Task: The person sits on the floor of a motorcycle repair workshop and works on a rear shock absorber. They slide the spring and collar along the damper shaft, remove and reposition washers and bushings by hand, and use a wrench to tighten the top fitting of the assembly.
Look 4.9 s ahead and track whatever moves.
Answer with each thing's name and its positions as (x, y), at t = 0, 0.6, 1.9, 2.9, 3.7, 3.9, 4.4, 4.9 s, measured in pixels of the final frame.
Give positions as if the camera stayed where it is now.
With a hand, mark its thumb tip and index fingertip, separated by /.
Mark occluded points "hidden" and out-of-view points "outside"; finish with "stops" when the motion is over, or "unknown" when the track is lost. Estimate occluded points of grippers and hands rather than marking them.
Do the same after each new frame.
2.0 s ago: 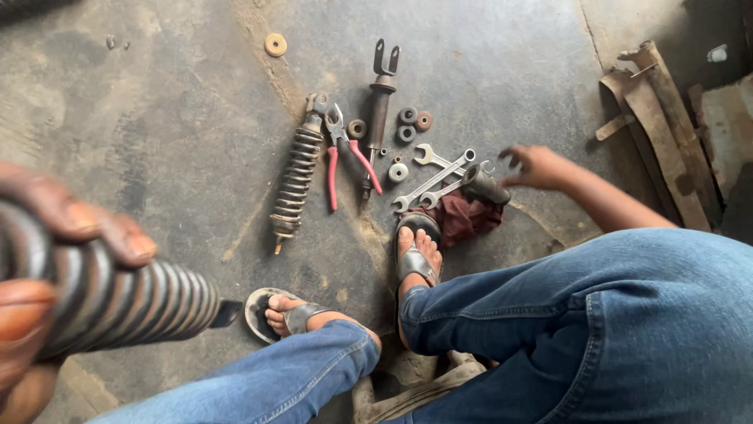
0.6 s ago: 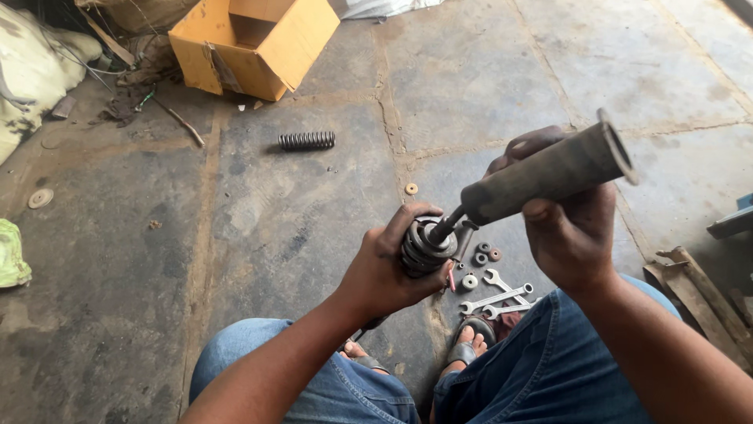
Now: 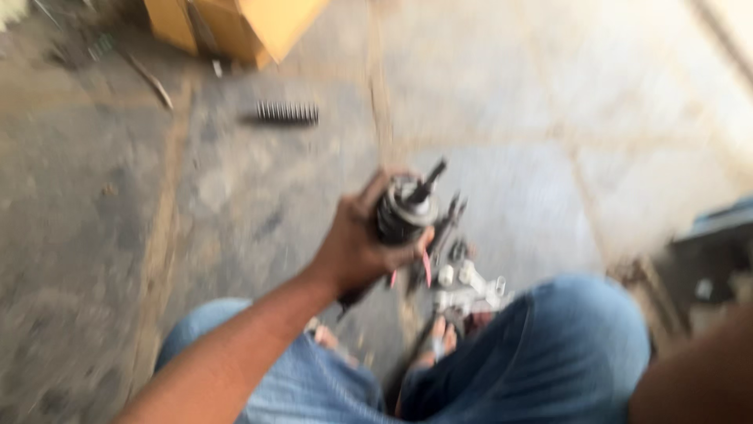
large dark coil spring: (400, 218) (390, 209) (91, 123) (386, 249) (390, 273) (396, 273) (384, 254) (378, 260)
damper with shaft and forked end: (400, 224) (390, 209) (419, 245) (399, 158) (405, 188) (421, 196) (384, 156) (395, 159)
flanged grey sleeve: (479, 224) (429, 243) (463, 242) (597, 153) (471, 198) (454, 218) (411, 203) (412, 218)
left hand: (431, 237)/(418, 185) (429, 185)/(410, 133) (2, 124)/outside (435, 245)/(414, 168) (441, 264)/(406, 183) (446, 271)/(419, 193) (430, 238)/(391, 171) (423, 264)/(416, 172)
right hand: (695, 233)/(733, 139) (429, 245)/(413, 215) (432, 287)/(456, 219) (561, 164)/(559, 149) (466, 218)/(517, 157) (451, 251)/(475, 176) (393, 280)/(428, 186) (419, 254)/(427, 185)

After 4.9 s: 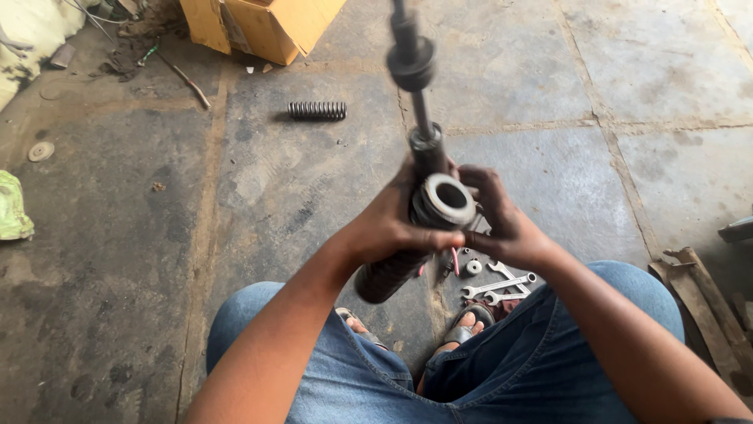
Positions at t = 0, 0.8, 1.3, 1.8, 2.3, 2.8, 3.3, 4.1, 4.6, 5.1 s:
large dark coil spring: (412, 245) (270, 127) (215, 141) (225, 133) (275, 138) (330, 133) (333, 129) (344, 136) (432, 186) (400, 157)
damper with shaft and forked end: (427, 147) (461, 174) (401, 208) (421, 191) (392, 209) (421, 196) (421, 199) (423, 203) (435, 214) (423, 237)
flanged grey sleeve: (445, 204) (211, 92) (166, 133) (157, 113) (210, 102) (272, 91) (271, 85) (288, 90) (405, 123) (380, 131)
left hand: (456, 248)/(447, 159) (183, 84)/(167, 57) (111, 124)/(165, 111) (110, 99)/(129, 89) (178, 87)/(186, 69) (262, 73)/(265, 57) (237, 75)/(271, 56) (226, 69)/(286, 60) (359, 96)/(417, 87) (409, 172)/(423, 135)
right hand: (451, 241)/(459, 172) (477, 239)/(471, 211) (446, 261)/(442, 237) (474, 226)/(483, 211) (442, 269)/(437, 244) (464, 236)/(476, 213) (468, 250)/(464, 213) (450, 238)/(467, 214) (443, 285)/(433, 252) (425, 291)/(422, 241)

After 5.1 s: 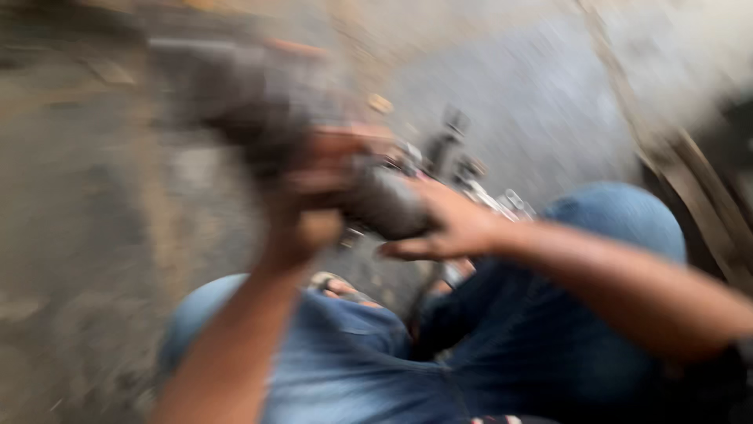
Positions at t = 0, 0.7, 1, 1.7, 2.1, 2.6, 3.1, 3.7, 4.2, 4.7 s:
large dark coil spring: (300, 141) (284, 137) (253, 119) (149, 97) (228, 102) (296, 114) (299, 118) (318, 105) (273, 31) (237, 71)
damper with shaft and forked end: (382, 200) (368, 256) (355, 258) (383, 169) (349, 155) (336, 161) (348, 161) (346, 144) (308, 114) (277, 124)
flanged grey sleeve: (279, 103) (265, 112) (222, 87) (81, 84) (166, 75) (241, 76) (246, 82) (269, 26) outside (217, 38)
left hand: (307, 166)/(332, 97) (233, 98)/(269, 108) (167, 61)/(222, 71) (52, 62)/(122, 64) (150, 52)/(186, 59) (240, 52)/(255, 62) (258, 72)/(270, 77) (312, 56)/outside (365, 161)/(289, 70) (281, 129)/(212, 63)
right hand: (396, 258)/(382, 204) (393, 288)/(364, 246) (327, 250)/(327, 248) (402, 197)/(387, 157) (348, 158)/(347, 170) (323, 123)/(319, 122) (382, 177)/(369, 172) (365, 221)/(374, 120) (330, 194)/(360, 117) (307, 190)/(268, 91)

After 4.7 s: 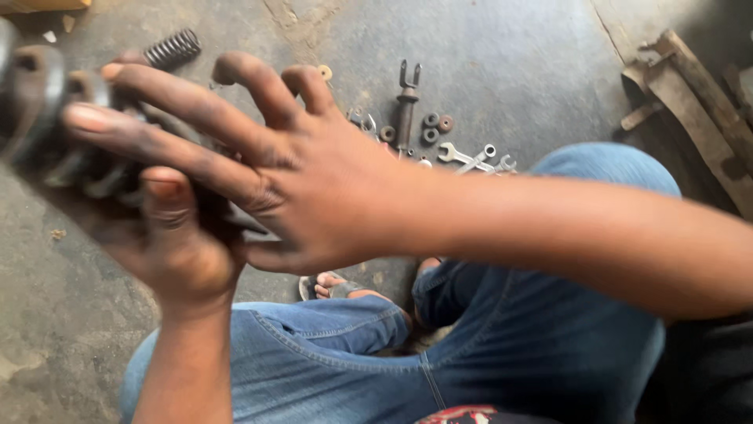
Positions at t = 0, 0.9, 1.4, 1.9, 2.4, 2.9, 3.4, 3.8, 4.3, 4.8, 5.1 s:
large dark coil spring: (82, 130) hidden hidden (286, 219) (331, 219) (344, 227) (345, 228) (345, 230) stops
damper with shaft and forked end: (165, 177) (204, 273) (215, 300) (294, 207) (331, 219) (344, 227) (345, 228) (345, 230) stops
flanged grey sleeve: (29, 100) hidden hidden (303, 199) (360, 195) (379, 204) (379, 203) (380, 205) (380, 209) stops
metal-capped round bushing: (424, 164) (441, 187) (446, 174) (446, 169) (431, 145) (417, 156) (415, 157) (416, 169) (408, 178) (398, 185) (392, 189)
left hand: (161, 192)/(52, 124) (213, 251)/(196, 224) (249, 272)/(236, 236) (287, 262)/(281, 220) (315, 263)/(315, 233) (323, 270)/(327, 238) (325, 272)/(329, 242) (320, 272)/(324, 244) (321, 276)/(322, 248) stops
right hand: (237, 232)/(135, 143) (451, 197)/(437, 180) (448, 187)/(441, 167) (447, 179)/(441, 162) (438, 153)/(424, 134) (427, 171)/(404, 143) (415, 166)/(403, 161) (420, 169)/(404, 157) (413, 176)/(392, 166) (409, 199)/(384, 173) (404, 198)/(379, 180)

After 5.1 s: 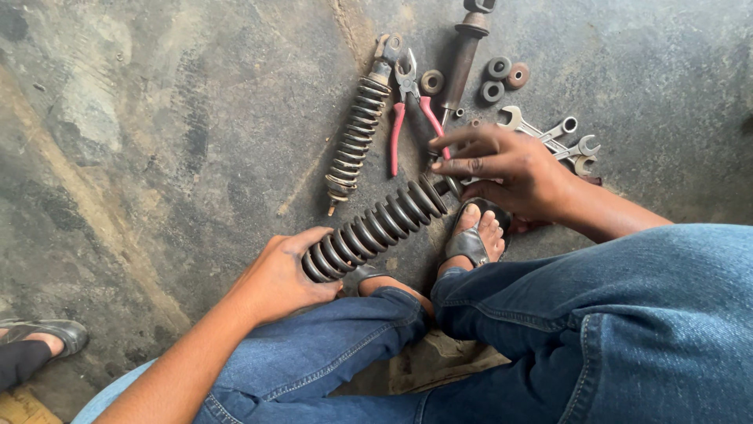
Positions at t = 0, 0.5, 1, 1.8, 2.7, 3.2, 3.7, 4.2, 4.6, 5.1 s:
large dark coil spring: (374, 231) (378, 237) (374, 237) (369, 230) (369, 231) (350, 204) (370, 219) (371, 219) (372, 222) (370, 226)
damper with shaft and forked end: (374, 231) (378, 237) (374, 237) (369, 230) (369, 231) (350, 204) (370, 219) (371, 219) (372, 222) (370, 226)
flanged grey sleeve: (421, 201) (425, 207) (424, 210) (422, 207) (423, 205) (398, 169) (423, 190) (423, 189) (421, 193) (418, 197)
metal-capped round bushing: (452, 185) (457, 192) (460, 194) (463, 190) (461, 187) (528, 123) (524, 127) (520, 131) stops
dark rubber bushing: (475, 138) (475, 138) (475, 138) (475, 138) (475, 138) (475, 138) (469, 141) (495, 136) (483, 157) (451, 170)
left hand: (337, 286)/(338, 244) (339, 290)/(342, 244) (336, 285)/(339, 241) (325, 276)/(324, 217) (330, 279)/(326, 218) (324, 263)/(313, 208) (341, 267)/(333, 209) (345, 268)/(333, 214) (343, 273)/(339, 222) (340, 278)/(336, 228)
right hand: (464, 195)/(436, 171) (468, 209)/(450, 174) (469, 215)/(454, 176) (464, 221)/(453, 181) (462, 224)/(442, 174) (520, 136)/(515, 118) (479, 158)/(466, 134) (484, 151)/(493, 126) (475, 155)/(479, 151) (465, 186)/(434, 150)

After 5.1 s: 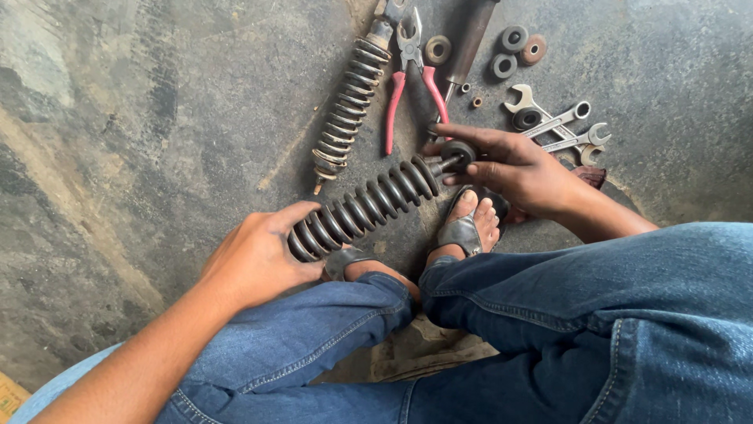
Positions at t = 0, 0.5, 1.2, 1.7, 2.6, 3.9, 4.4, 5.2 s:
large dark coil spring: (361, 211) (371, 217) (373, 227) (363, 217) (364, 219) (363, 212) (368, 211) (374, 223)
damper with shaft and forked end: (361, 211) (371, 217) (373, 227) (363, 217) (364, 219) (363, 212) (368, 211) (374, 223)
flanged grey sleeve: (415, 181) (429, 191) (435, 202) (426, 193) (427, 196) (425, 181) (430, 181) (435, 196)
dark rubber bushing: (458, 155) (458, 178) (463, 192) (473, 182) (457, 184) (453, 164) (455, 165) (458, 181)
flat metal washer: hidden hidden hidden hidden (529, 103) (487, 155) (490, 159) (465, 186)
left hand: (326, 266)/(324, 210) (322, 269)/(328, 218) (325, 276)/(329, 212) (313, 266)/(316, 201) (311, 267)/(317, 205) (321, 269)/(322, 208) (320, 268)/(320, 204) (329, 276)/(333, 217)
right hand: (467, 172)/(436, 129) (460, 198)/(447, 156) (461, 210)/(452, 172) (460, 217)/(448, 155) (552, 117)/(541, 92) (489, 182)/(477, 139) (491, 177)/(477, 142) (469, 211)/(463, 178)

